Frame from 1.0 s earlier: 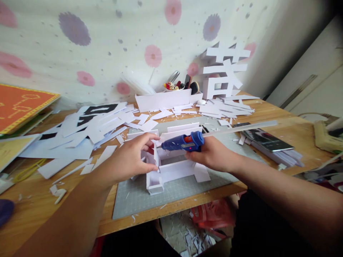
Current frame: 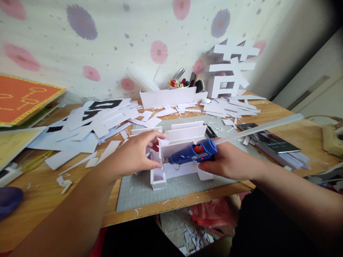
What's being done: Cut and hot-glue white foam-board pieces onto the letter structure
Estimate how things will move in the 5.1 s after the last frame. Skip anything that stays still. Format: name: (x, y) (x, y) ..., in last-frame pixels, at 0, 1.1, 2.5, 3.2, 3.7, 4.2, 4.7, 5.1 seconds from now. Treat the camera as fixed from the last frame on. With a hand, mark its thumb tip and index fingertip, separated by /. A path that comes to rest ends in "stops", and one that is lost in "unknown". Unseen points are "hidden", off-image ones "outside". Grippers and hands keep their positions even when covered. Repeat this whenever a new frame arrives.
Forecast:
blue hot glue gun: (196, 153) (196, 153) (189, 140) (199, 136) (208, 137) (209, 137) (209, 138) (210, 142)
small white foam-board square: (161, 153) (161, 153) (161, 154) (158, 148) (159, 153) (160, 154) (157, 150) (154, 149)
left hand: (162, 165)/(165, 139) (160, 163)/(163, 141) (160, 165)/(163, 141) (155, 161)/(158, 135) (154, 167)/(155, 131) (153, 167)/(155, 132) (150, 164)/(151, 130) (147, 161)/(148, 128)
right hand: (202, 165)/(194, 163) (201, 165)/(194, 164) (195, 151)/(188, 150) (198, 151)/(195, 148) (201, 152)/(201, 151) (200, 152)/(199, 152) (202, 154)/(193, 149) (205, 156)/(204, 153)

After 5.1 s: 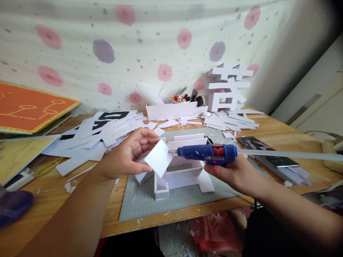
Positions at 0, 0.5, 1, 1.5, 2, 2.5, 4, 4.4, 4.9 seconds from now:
blue hot glue gun: (209, 153) (210, 156) (210, 162) (204, 166) (205, 169) (207, 172) (210, 173) (219, 174) (216, 173)
small white foam-board square: (159, 158) (157, 155) (165, 166) (164, 165) (163, 161) (160, 157) (158, 156) (154, 146) (153, 142)
left hand: (153, 170)/(155, 139) (152, 166)/(152, 138) (158, 177)/(162, 145) (159, 179)/(162, 146) (157, 174)/(159, 144) (154, 170)/(155, 140) (152, 169)/(155, 140) (146, 156)/(149, 132) (143, 148)/(147, 131)
right hand: (205, 167)/(204, 164) (208, 169)/(207, 167) (205, 175)/(214, 177) (201, 177)/(211, 182) (203, 180)/(205, 184) (207, 183)/(211, 186) (208, 185)/(215, 190) (208, 186)/(212, 189) (202, 182)/(207, 189)

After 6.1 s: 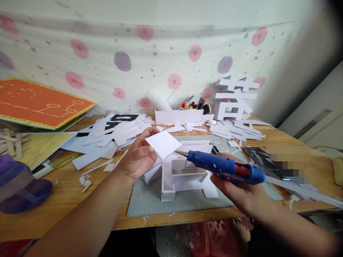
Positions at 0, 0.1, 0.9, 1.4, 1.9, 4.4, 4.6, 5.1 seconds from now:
blue hot glue gun: (225, 168) (225, 166) (229, 163) (232, 158) (250, 155) hidden hidden hidden
small white foam-board square: (163, 144) (163, 144) (161, 146) (167, 155) (170, 159) (170, 162) stops
left hand: (156, 148)/(159, 132) (155, 148)/(159, 132) (152, 148)/(158, 132) (161, 160)/(163, 140) (167, 167)/(169, 152) (174, 164)/(168, 171) (175, 165)/(168, 173) (173, 162)/(168, 172)
right hand: (212, 175)/(221, 183) (212, 175)/(221, 182) (215, 171)/(222, 178) (217, 168)/(217, 166) (231, 164)/(232, 162) unknown

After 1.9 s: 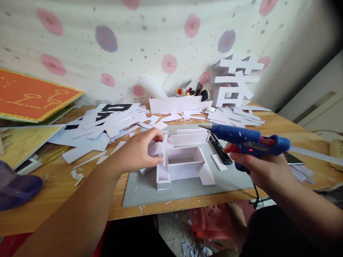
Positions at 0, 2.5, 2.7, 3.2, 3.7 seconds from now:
left hand: (161, 158)/(163, 142) (169, 154)/(163, 161) (170, 155)/(163, 163) (168, 152)/(163, 162) (167, 152)/(160, 165)

